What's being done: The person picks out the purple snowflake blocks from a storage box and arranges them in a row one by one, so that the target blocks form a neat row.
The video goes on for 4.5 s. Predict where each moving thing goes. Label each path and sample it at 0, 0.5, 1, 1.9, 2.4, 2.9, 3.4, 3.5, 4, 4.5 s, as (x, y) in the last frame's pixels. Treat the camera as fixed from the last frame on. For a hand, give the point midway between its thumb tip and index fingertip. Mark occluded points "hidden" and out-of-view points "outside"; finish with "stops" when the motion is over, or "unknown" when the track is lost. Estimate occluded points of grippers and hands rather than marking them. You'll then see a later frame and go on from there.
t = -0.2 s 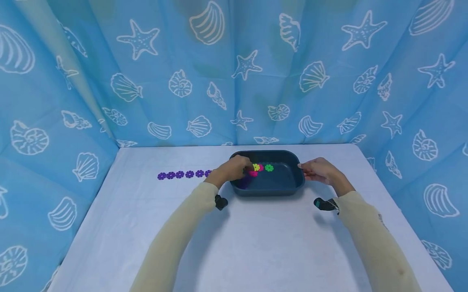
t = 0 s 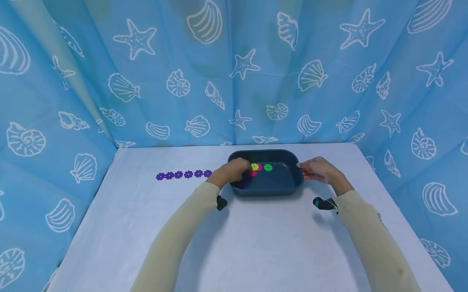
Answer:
purple snowflake block: hidden hidden hidden (222, 151) (185, 157) (153, 172) (150, 175) stops
left hand: (251, 174) (252, 177) (255, 178) (231, 152) (194, 157) (164, 170) (160, 174) (160, 174) (160, 173) (165, 164)

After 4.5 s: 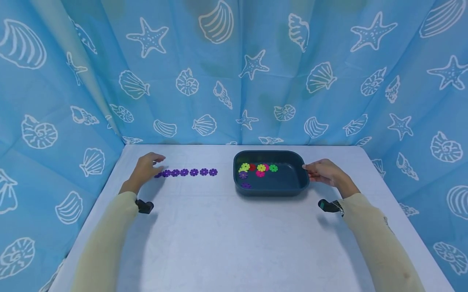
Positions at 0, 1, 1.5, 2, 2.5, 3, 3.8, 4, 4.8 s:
purple snowflake block: (244, 185) hidden hidden hidden (231, 158) (186, 158) (147, 172) stops
left hand: (172, 162) (257, 180) (254, 182) (256, 179) (238, 160) (196, 158) (157, 172) (157, 173) (162, 168)

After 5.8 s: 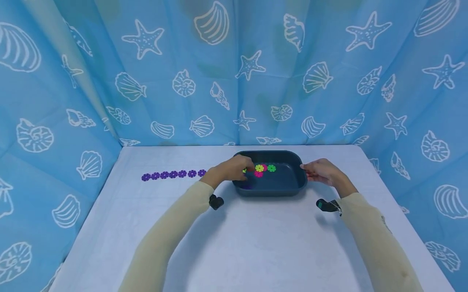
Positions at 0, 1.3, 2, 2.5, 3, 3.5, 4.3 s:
purple snowflake block: (247, 187) (247, 187) (247, 187) (254, 183) (259, 180) (263, 178) (220, 151)
left hand: (255, 174) (254, 183) (261, 178) (266, 182) (266, 182) (268, 179) (229, 152)

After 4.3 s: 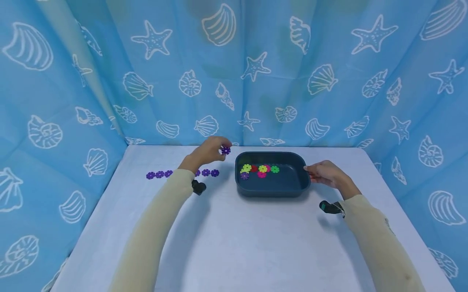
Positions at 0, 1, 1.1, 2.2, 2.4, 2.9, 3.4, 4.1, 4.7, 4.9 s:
purple snowflake block: (225, 150) (141, 173) stops
purple snowflake block: (245, 176) (245, 176) (245, 176) (245, 176) (245, 176) hidden hidden (251, 172) (224, 151) (199, 150)
left hand: (233, 153) (153, 173) (152, 174) (175, 157) (207, 151) (254, 168) (252, 174) (255, 174) (230, 154) (207, 152)

